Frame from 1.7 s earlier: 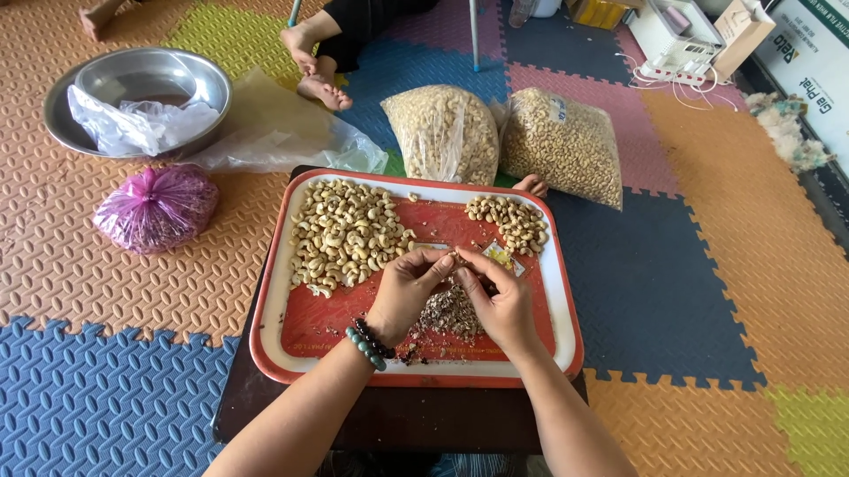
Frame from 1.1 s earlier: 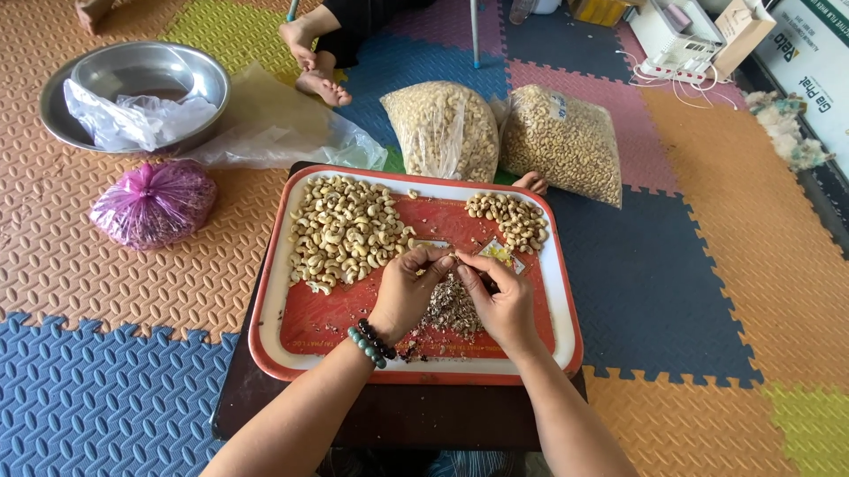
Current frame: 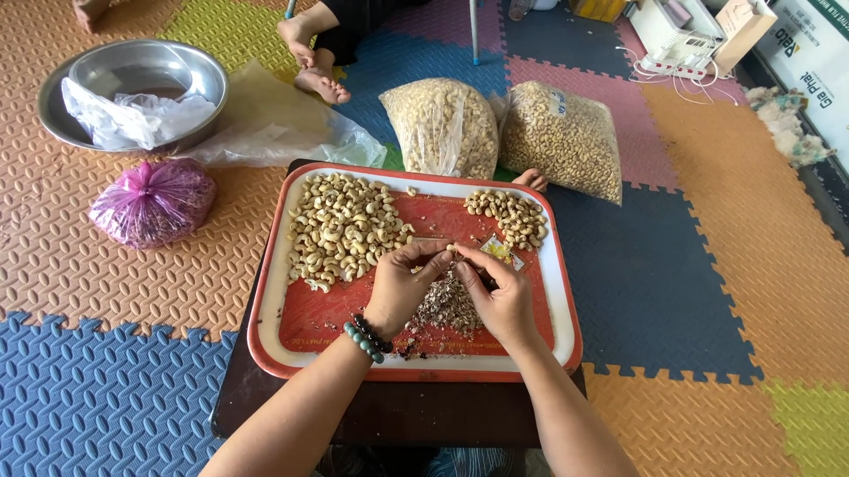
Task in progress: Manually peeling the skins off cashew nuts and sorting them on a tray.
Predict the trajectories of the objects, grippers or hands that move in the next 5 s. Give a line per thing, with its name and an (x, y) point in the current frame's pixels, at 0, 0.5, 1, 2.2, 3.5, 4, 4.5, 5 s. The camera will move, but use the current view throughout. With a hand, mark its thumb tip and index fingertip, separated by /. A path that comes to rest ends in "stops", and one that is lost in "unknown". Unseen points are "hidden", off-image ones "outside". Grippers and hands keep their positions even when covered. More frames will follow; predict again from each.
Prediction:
small peeling blade: hidden hidden (478, 248) (508, 234) hidden hidden hidden hidden
left hand: (450, 255)/(450, 247) (451, 255)/(449, 248) (434, 245)/(433, 237) (478, 222)/(473, 217) (464, 254)/(463, 242) stops
right hand: (461, 262)/(456, 247) (462, 263)/(455, 252) (481, 249)/(478, 228) (514, 237)/(510, 217) (471, 256)/(468, 244) (470, 255)/(466, 246) (472, 258)/(467, 250) (473, 256)/(470, 240)

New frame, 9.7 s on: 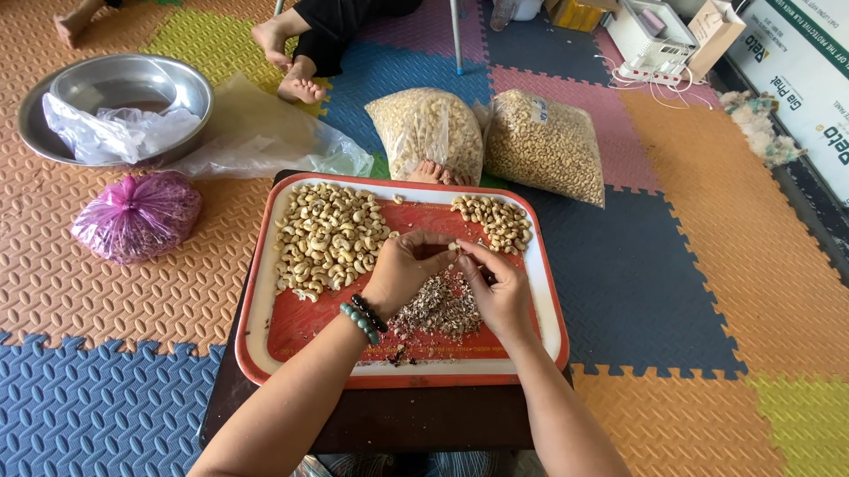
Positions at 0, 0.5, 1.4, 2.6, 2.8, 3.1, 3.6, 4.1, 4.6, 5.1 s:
cashew nut: hidden hidden hidden hidden (447, 229) (433, 240) (442, 242) stops
small peeling blade: (460, 254) (461, 255) (488, 236) (506, 225) (470, 247) (445, 252) stops
left hand: (452, 257)/(448, 242) (454, 256)/(449, 243) (479, 288)/(478, 262) (456, 212)/(459, 204) (444, 236)/(443, 220) (434, 247)/(432, 234) (442, 249)/(439, 234) stops
right hand: (464, 258)/(459, 243) (468, 256)/(462, 243) (494, 241)/(493, 223) (510, 231)/(508, 214) (477, 243)/(473, 226) (447, 256)/(444, 238) stops

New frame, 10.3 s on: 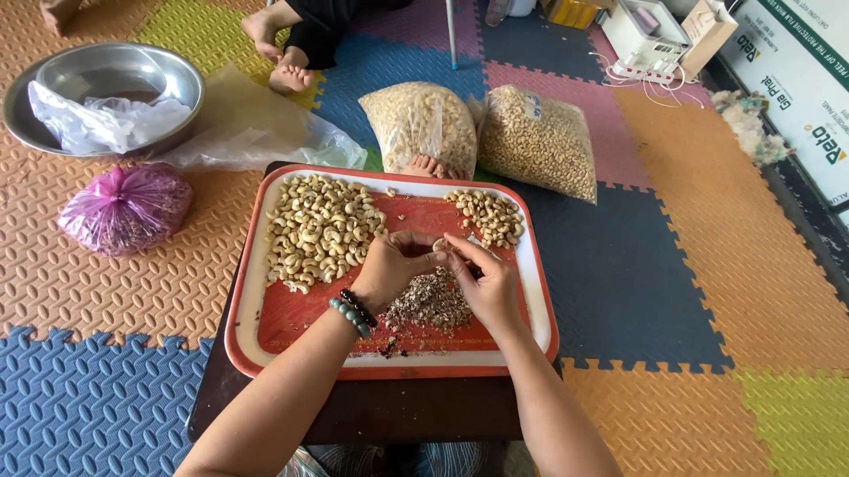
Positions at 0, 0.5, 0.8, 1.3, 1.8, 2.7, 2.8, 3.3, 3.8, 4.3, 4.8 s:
left hand: (444, 257)/(435, 244) (445, 258)/(436, 247) (445, 259)/(438, 245) (435, 265)/(433, 247) (436, 263)/(431, 248) (440, 263)/(434, 249) (438, 263)/(435, 250) (440, 265)/(434, 250) (436, 249)/(436, 239) (431, 244)/(436, 238) (436, 250)/(439, 244)

